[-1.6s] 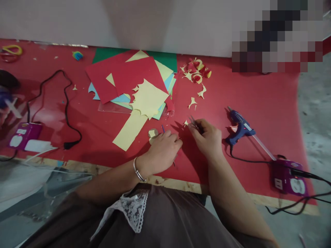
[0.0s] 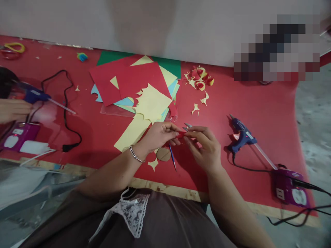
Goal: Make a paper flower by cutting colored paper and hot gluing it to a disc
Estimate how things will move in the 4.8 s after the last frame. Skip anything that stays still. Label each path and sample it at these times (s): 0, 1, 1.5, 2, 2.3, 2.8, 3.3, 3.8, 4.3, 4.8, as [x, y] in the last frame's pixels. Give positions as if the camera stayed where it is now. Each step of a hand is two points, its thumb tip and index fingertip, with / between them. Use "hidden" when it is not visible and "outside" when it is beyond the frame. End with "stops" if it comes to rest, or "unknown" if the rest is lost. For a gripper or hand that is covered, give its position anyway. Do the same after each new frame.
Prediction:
red paper petal: [180, 134] [184, 133] [183, 135] [177, 130] [180, 136] [164, 126] [177, 139] [179, 131] [181, 136] [183, 136]
left hand: [182, 134]/[180, 134] [185, 136]/[182, 135] [182, 138]/[184, 136] [178, 135]/[174, 129] [181, 140]/[181, 136] [169, 132]/[169, 125] [179, 138]/[176, 137] [182, 133]/[173, 131] [185, 137]/[180, 131] [188, 142]/[181, 141]
right hand: [187, 137]/[184, 137] [185, 136]/[186, 133] [184, 138]/[185, 134] [186, 136]/[186, 133] [183, 138]/[185, 142] [187, 136]/[191, 142] [184, 138]/[186, 142] [186, 140]/[180, 137] [188, 136]/[187, 132] [189, 134]/[189, 140]

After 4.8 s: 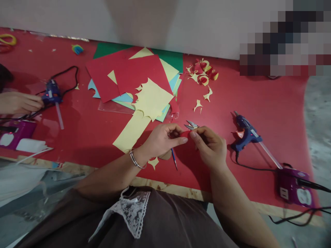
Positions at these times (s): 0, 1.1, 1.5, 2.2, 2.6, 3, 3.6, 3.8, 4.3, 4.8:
left hand: [190, 141]/[182, 139] [190, 134]/[183, 138] [189, 128]/[180, 134] [189, 131]/[184, 130] [191, 135]/[187, 132] [192, 137]/[188, 133] [192, 136]/[187, 134] [192, 133]/[187, 135] [193, 131]/[187, 137] [190, 131]/[187, 138]
right hand: [191, 132]/[191, 138] [189, 132]/[190, 140] [187, 135]/[186, 137] [186, 137]/[185, 137] [188, 135]/[190, 135] stops

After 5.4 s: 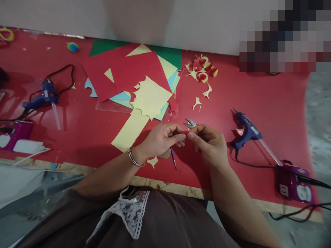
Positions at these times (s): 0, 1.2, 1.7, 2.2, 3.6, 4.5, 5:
yellow paper petal: hidden hidden [154, 137] [154, 137] [167, 127] [180, 135] [182, 133]
left hand: [189, 137]/[183, 139] [187, 139]/[182, 142] [162, 126]/[161, 128] [154, 140]/[160, 137] [174, 129]/[170, 125] [181, 135]/[180, 128] [185, 132]/[180, 130]
right hand: [187, 133]/[191, 137] [188, 132]/[190, 137] [187, 132]/[190, 137] [186, 135]/[187, 138] [192, 129]/[193, 131] [182, 138]/[179, 138] [184, 133]/[184, 134]

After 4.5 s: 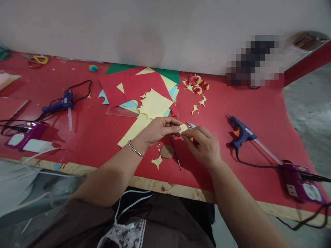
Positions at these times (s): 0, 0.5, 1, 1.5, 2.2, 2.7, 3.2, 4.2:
yellow paper petal: [183, 128] [185, 127] [187, 127] stops
left hand: [184, 130]/[182, 127] [187, 127]/[183, 128] [193, 131]/[184, 130] [192, 128]/[184, 127] [194, 129]/[184, 132] [190, 128]/[184, 132] [193, 129]/[183, 132] [184, 128]/[179, 128]
right hand: [185, 135]/[182, 136] [186, 131]/[186, 133] [188, 130]/[188, 132] [188, 128]/[189, 130] [187, 128]/[190, 133] [187, 127]/[191, 134] [187, 128]/[191, 134] [191, 130]/[194, 135]

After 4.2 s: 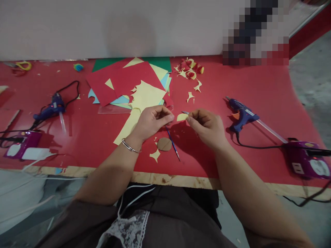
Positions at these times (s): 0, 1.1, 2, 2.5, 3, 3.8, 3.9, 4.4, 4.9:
left hand: [178, 118]/[173, 119] [181, 117]/[174, 117] [188, 121]/[180, 119] [187, 121]/[179, 120] [184, 124]/[180, 120] [185, 126]/[183, 120] [185, 125]/[182, 118] [180, 116]/[174, 113] [182, 115]/[174, 115]
right hand: [185, 119]/[190, 124] [181, 124]/[178, 124] [182, 119]/[186, 122] [182, 119]/[185, 122] [182, 121]/[186, 124] [185, 122]/[186, 125] [185, 121]/[186, 125] [183, 122]/[183, 123] [183, 121]/[182, 122]

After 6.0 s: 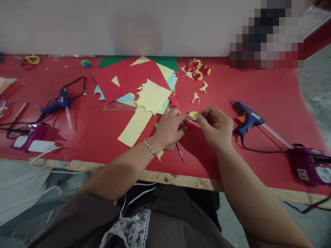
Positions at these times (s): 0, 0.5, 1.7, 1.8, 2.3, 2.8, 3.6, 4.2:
red paper petal: [186, 121] [187, 122] [190, 114] [190, 114] [187, 114] [187, 114] [186, 116] [191, 118]
yellow paper petal: [193, 114] [195, 114] [191, 118] [191, 118] [187, 120] [186, 119] [186, 119] [190, 124]
left hand: [184, 126]/[186, 125] [185, 127]/[187, 127] [187, 120]/[184, 119] [189, 117]/[184, 116] [188, 119]/[179, 115] [188, 116]/[178, 114] [185, 120]/[178, 112] [188, 125]/[192, 123]
right hand: [197, 116]/[199, 119] [198, 115]/[200, 119] [195, 119]/[196, 122] [194, 119]/[195, 122] [190, 120]/[192, 121] [190, 120]/[191, 122] [189, 121]/[191, 123] [193, 118]/[195, 124]

